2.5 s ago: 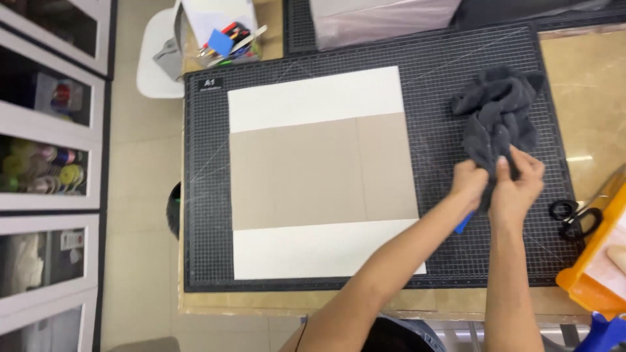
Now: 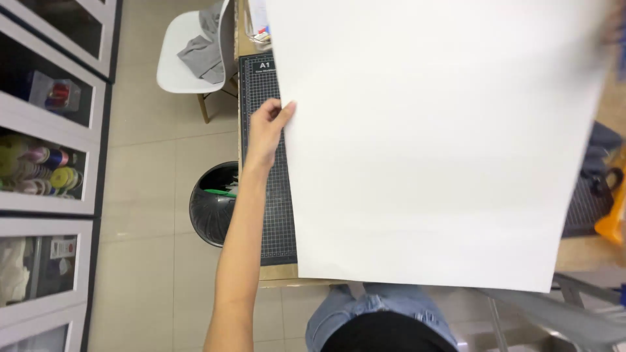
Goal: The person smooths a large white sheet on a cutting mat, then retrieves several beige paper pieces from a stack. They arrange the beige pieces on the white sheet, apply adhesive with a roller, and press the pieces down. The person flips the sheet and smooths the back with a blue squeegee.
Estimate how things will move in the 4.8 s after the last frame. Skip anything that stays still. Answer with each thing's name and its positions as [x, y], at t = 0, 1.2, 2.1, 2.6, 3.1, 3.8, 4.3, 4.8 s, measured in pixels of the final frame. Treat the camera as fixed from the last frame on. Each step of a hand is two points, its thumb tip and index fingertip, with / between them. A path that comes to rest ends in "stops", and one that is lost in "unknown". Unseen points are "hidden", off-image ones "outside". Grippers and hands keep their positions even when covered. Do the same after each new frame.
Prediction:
large white sheet with beige panels on one side: [435, 127] [390, 146] [390, 146] [390, 146] [390, 146] [394, 154] [393, 172] [385, 165]
blue squeegee with black felt edge: hidden [305, 116] [358, 107] [412, 97] [425, 101] [457, 107] [490, 166] [479, 161]
left hand: [298, 104]/[296, 107] [360, 233]/[364, 207] [350, 210]/[356, 198] [354, 135]/[337, 118] [355, 134]/[338, 117] [365, 130]/[349, 112] [362, 139]/[346, 117] [352, 134]/[333, 116]
right hand: outside [303, 117]/[301, 104] [360, 108]/[355, 94] [409, 100]/[410, 83] [429, 103]/[423, 87] [456, 105]/[455, 91] [489, 153]/[501, 157] [476, 144]/[489, 152]

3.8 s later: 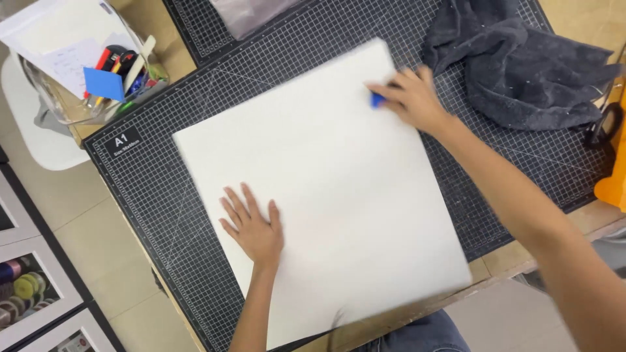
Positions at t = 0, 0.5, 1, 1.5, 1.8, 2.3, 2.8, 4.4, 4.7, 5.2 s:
large white sheet with beige panels on one side: [325, 196] [333, 211] [323, 202] stops
blue squeegee with black felt edge: [380, 98] [440, 163] [426, 155] [389, 88] [341, 116] [209, 169] [378, 103] [385, 235] [485, 230] [440, 193]
left hand: [272, 202]/[243, 184] [276, 208]/[245, 187] [262, 206]/[228, 192] [254, 203]/[214, 193] [258, 203]/[220, 192] [258, 206]/[227, 194] [260, 254]/[231, 235] [278, 252]/[257, 230] [273, 257]/[258, 238] [311, 282]/[284, 257]
right hand: [377, 103]/[368, 87] [436, 158]/[452, 153] [418, 144]/[437, 143] [385, 90]/[383, 82] [340, 118]/[337, 107] [207, 171]/[208, 162] [375, 108]/[385, 89] [394, 248]/[393, 228] [482, 228]/[504, 216] [431, 189]/[449, 182]

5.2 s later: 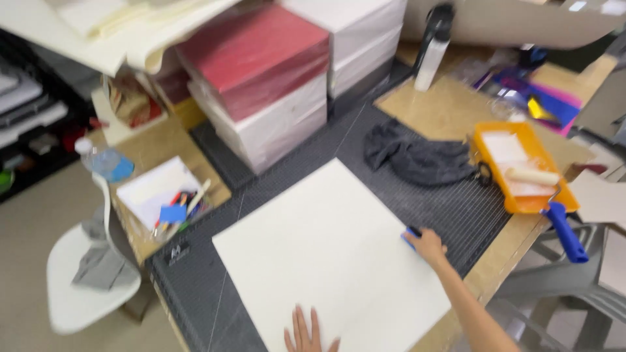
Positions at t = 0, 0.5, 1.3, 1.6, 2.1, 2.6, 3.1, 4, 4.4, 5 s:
blue squeegee with black felt edge: [412, 237] [388, 236] [371, 287] [320, 349] [388, 230] [360, 258] [373, 246] [361, 233] [324, 200] [342, 240]
left hand: [340, 336]/[313, 309] [321, 295]/[288, 275] [323, 277]/[274, 255] [327, 278]/[276, 258] outside/[327, 345] outside outside [369, 297]/[356, 275] stops
right hand: [403, 233]/[415, 230] [399, 233]/[391, 234] [384, 288]/[362, 294] outside [388, 232]/[390, 218] [362, 265]/[361, 249] [380, 251]/[374, 238] [364, 235]/[359, 228] [322, 204]/[320, 191] [342, 245]/[339, 234]

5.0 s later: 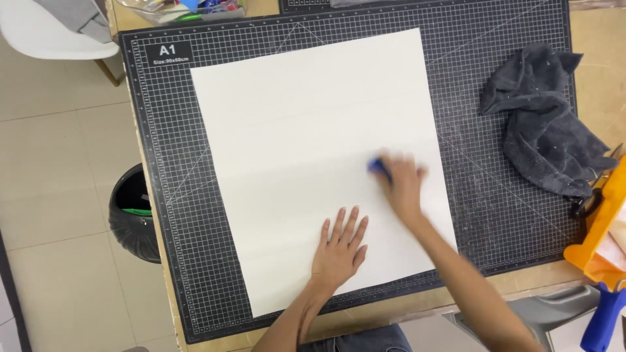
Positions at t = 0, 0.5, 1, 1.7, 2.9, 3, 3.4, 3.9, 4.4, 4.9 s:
blue squeegee with black felt edge: [379, 168] [348, 214] [310, 218] [256, 164] [200, 117] [212, 173] [400, 103] [377, 87] [377, 87] hidden
left hand: [366, 248]/[369, 220] [370, 268]/[379, 253] [317, 276]/[326, 254] [302, 287]/[311, 263] [304, 285]/[311, 257] [302, 287]/[310, 261] [300, 287]/[309, 259] [303, 286]/[311, 260] [302, 293]/[308, 265] [296, 295]/[300, 280]
right hand: [374, 173]/[380, 159] [354, 218]/[348, 206] [313, 222]/[307, 211] [255, 170]/[253, 155] [184, 126]/[199, 104] [223, 174]/[220, 181] [396, 105]/[411, 94] [375, 92]/[382, 86] [387, 96]/[386, 82] [203, 207]/[184, 189]

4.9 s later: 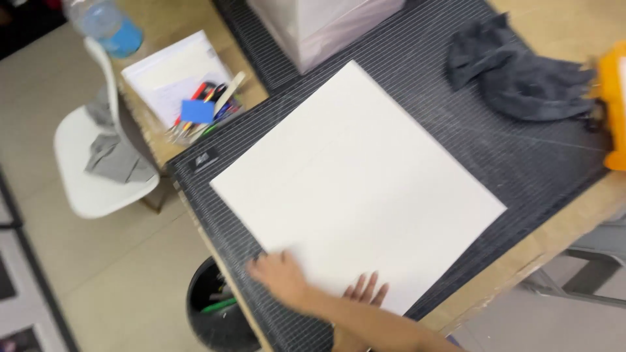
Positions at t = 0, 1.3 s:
right hand: [271, 269]/[251, 261] [345, 266]/[327, 261]

